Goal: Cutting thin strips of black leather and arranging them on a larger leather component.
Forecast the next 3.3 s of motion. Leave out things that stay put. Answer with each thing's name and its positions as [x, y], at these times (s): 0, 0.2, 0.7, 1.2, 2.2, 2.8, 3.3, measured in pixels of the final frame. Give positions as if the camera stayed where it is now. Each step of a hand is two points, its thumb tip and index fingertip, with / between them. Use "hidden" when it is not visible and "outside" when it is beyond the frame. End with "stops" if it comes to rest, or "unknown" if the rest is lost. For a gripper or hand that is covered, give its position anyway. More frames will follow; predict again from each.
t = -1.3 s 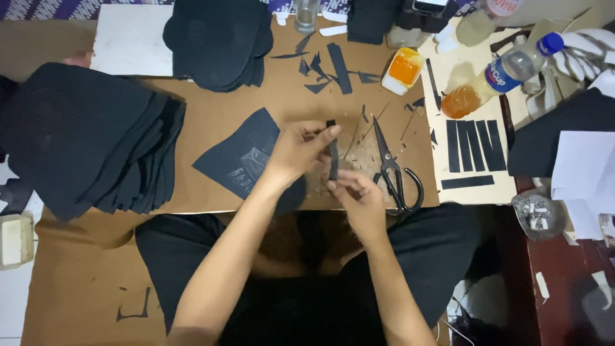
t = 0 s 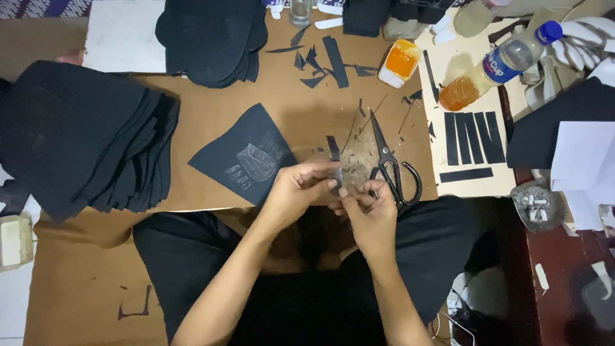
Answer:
thin black leather strip: [336, 165] [337, 166] [328, 143] [329, 140] [333, 159] stops
black scissors: [387, 160] [387, 160] [386, 158] [355, 224] [337, 237] stops
left hand: [342, 185]/[344, 166] [341, 184]/[343, 164] [328, 174]/[329, 140] [328, 170]/[332, 138] [332, 192]/[340, 160] stops
right hand: [340, 191]/[356, 190] [340, 195]/[356, 193] [392, 189]/[408, 177] [339, 248]/[342, 253] [333, 263]/[321, 257] [331, 265]/[321, 260] [330, 266]/[322, 264]

